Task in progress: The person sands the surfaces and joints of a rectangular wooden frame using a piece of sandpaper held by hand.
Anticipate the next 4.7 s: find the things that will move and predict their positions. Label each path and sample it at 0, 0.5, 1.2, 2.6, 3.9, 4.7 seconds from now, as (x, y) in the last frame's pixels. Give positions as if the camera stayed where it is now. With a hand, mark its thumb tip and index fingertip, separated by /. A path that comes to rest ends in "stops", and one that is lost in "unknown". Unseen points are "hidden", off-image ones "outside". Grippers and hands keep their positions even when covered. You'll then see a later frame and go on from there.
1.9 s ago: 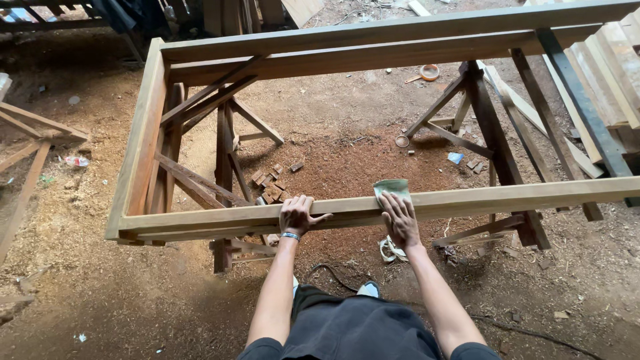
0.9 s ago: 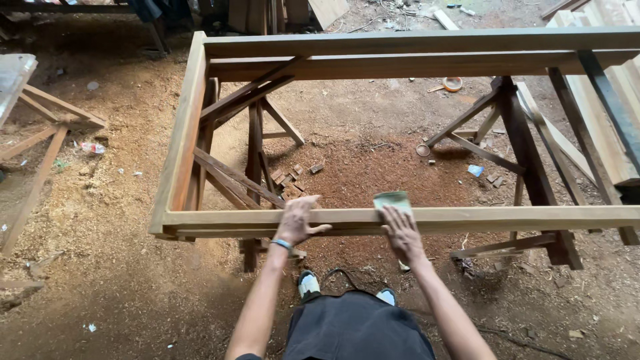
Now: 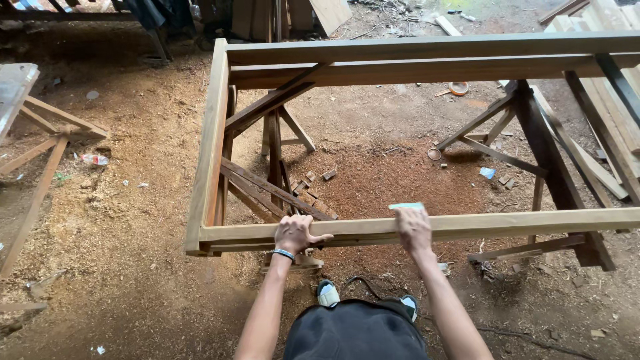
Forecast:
green sandpaper sheet: (408, 209) (384, 208) (384, 209) (390, 212) (423, 209) (455, 208)
left hand: (332, 238)/(308, 228) (333, 236)/(309, 227) (333, 237)/(309, 227) (332, 236)/(309, 227) (330, 236)/(308, 227) (430, 244)/(415, 209)
right hand: (398, 211)/(397, 212) (376, 217)/(378, 207) (364, 232)/(375, 206) (378, 223)/(377, 209) (406, 213)/(407, 207) (446, 227)/(440, 211)

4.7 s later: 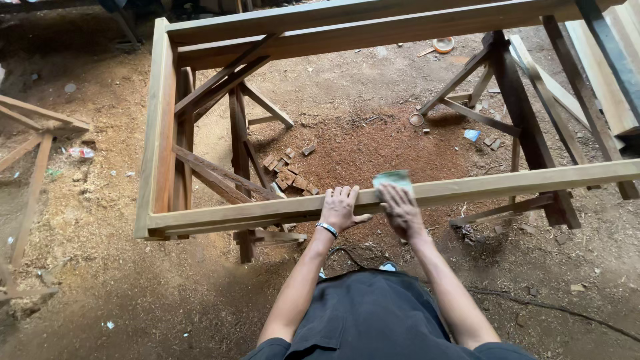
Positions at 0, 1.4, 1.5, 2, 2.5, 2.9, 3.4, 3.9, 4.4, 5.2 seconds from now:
green sandpaper sheet: (394, 183) (433, 174) (422, 177) (423, 177) (442, 173) (491, 170) (514, 163) (506, 161) (488, 171) (511, 169)
left hand: (371, 220)/(355, 187) (372, 209)/(351, 195) (370, 210)/(352, 193) (370, 212)/(353, 193) (373, 209)/(351, 194) (385, 208)/(369, 186) (423, 201)/(414, 179) (426, 200)/(416, 177) (423, 199)/(420, 179) (422, 196)/(420, 175)
right hand: (385, 203)/(381, 187) (414, 179)/(419, 171) (404, 190)/(408, 174) (408, 189)/(411, 173) (421, 180)/(427, 168) (480, 184)/(475, 167) (495, 178)/(494, 163) (500, 174)/(487, 158) (476, 190)/(473, 171) (488, 174)/(496, 161)

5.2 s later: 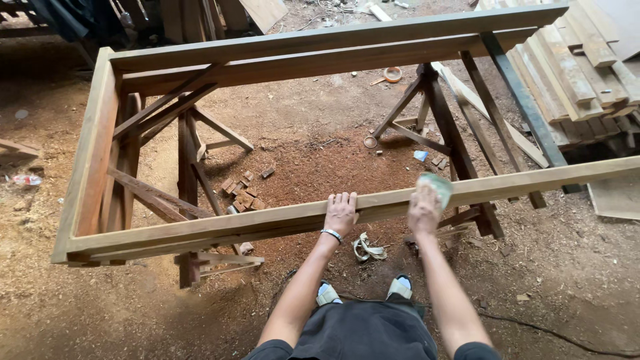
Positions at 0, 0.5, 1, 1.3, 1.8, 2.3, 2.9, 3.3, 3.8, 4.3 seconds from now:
green sandpaper sheet: (434, 187) (465, 180) (459, 175) (435, 175) (458, 169) (491, 167) (480, 172) (438, 178) (442, 182) (447, 180)
left hand: (358, 214)/(354, 194) (367, 209)/(361, 185) (380, 211)/(374, 187) (386, 208)/(370, 186) (385, 209)/(368, 186) (386, 207)/(370, 187) (372, 214)/(368, 189) (379, 214)/(370, 190) (386, 212)/(372, 190) (388, 211)/(374, 191)
right hand: (413, 191)/(422, 179) (449, 181)/(447, 165) (442, 188)/(440, 174) (419, 184)/(423, 169) (441, 176)/(443, 172) (483, 174)/(478, 166) (474, 181)/(470, 171) (429, 187)/(426, 181) (434, 180)/(430, 183) (442, 187)/(437, 181)

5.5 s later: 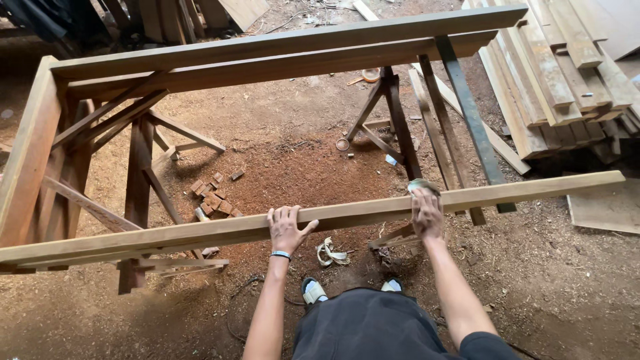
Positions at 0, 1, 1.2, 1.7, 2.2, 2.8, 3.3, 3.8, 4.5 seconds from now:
green sandpaper sheet: (424, 189) (434, 186) (452, 183) (413, 188) (399, 187) (412, 187) (441, 186) (454, 183) (459, 183)
left hand: (320, 223)/(299, 208) (371, 220)/(355, 196) (371, 220)/(356, 197) (371, 221)/(355, 198) (374, 222)/(361, 198) (374, 224)/(367, 196) (374, 224)/(366, 196) (375, 218)/(366, 195) (415, 215)/(400, 190)
right hand: (415, 198)/(415, 188) (424, 204)/(426, 187) (443, 199)/(443, 184) (408, 209)/(406, 191) (390, 200)/(389, 189) (404, 199)/(402, 186) (430, 190)/(430, 184) (446, 189)/(442, 181) (451, 190)/(444, 179)

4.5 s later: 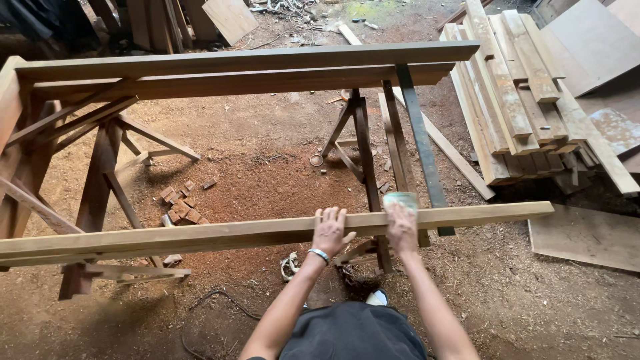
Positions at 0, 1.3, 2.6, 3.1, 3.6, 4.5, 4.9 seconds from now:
green sandpaper sheet: (400, 204) (407, 202) (383, 208) (396, 203) (447, 200) (498, 199) (476, 197)
left hand: (356, 234)/(343, 209) (373, 234)/(368, 209) (351, 234)/(349, 209) (350, 234)/(347, 209) (399, 234)/(394, 204) (407, 235)/(406, 205) (411, 234)/(408, 205)
right hand: (390, 211)/(388, 199) (404, 212)/(398, 204) (385, 226)/(376, 213) (394, 220)/(389, 207) (436, 208)/(434, 202) (495, 212)/(483, 198) (477, 214)/(465, 204)

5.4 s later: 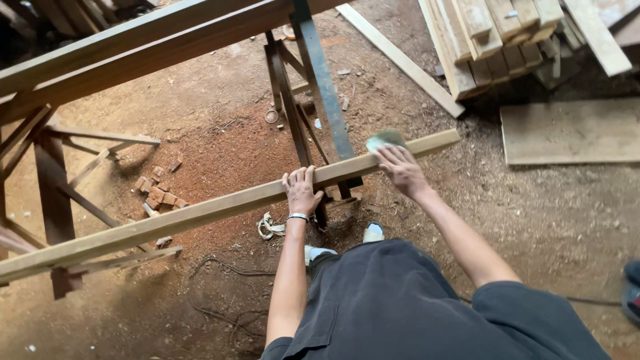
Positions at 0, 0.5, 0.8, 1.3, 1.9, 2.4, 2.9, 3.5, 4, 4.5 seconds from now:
green sandpaper sheet: (386, 144) (390, 149) (441, 139) (444, 138) (409, 144) (412, 143) (442, 140) (447, 138) (449, 139) (435, 136)
left hand: (323, 192)/(312, 165) (320, 192)/(311, 166) (320, 191)/(310, 166) (321, 193)/(310, 167) (322, 193)/(312, 167) (337, 178)/(318, 170) (385, 175)/(362, 158) (383, 183)/(362, 162) stops
right hand: (382, 166)/(377, 153) (381, 166)/(378, 155) (426, 150)/(430, 137) (429, 142)/(438, 131) (400, 158)/(399, 150) (409, 164)/(404, 153) (433, 157)/(427, 145) (447, 138)/(440, 140) (437, 138)/(437, 142) (434, 125)/(437, 141)

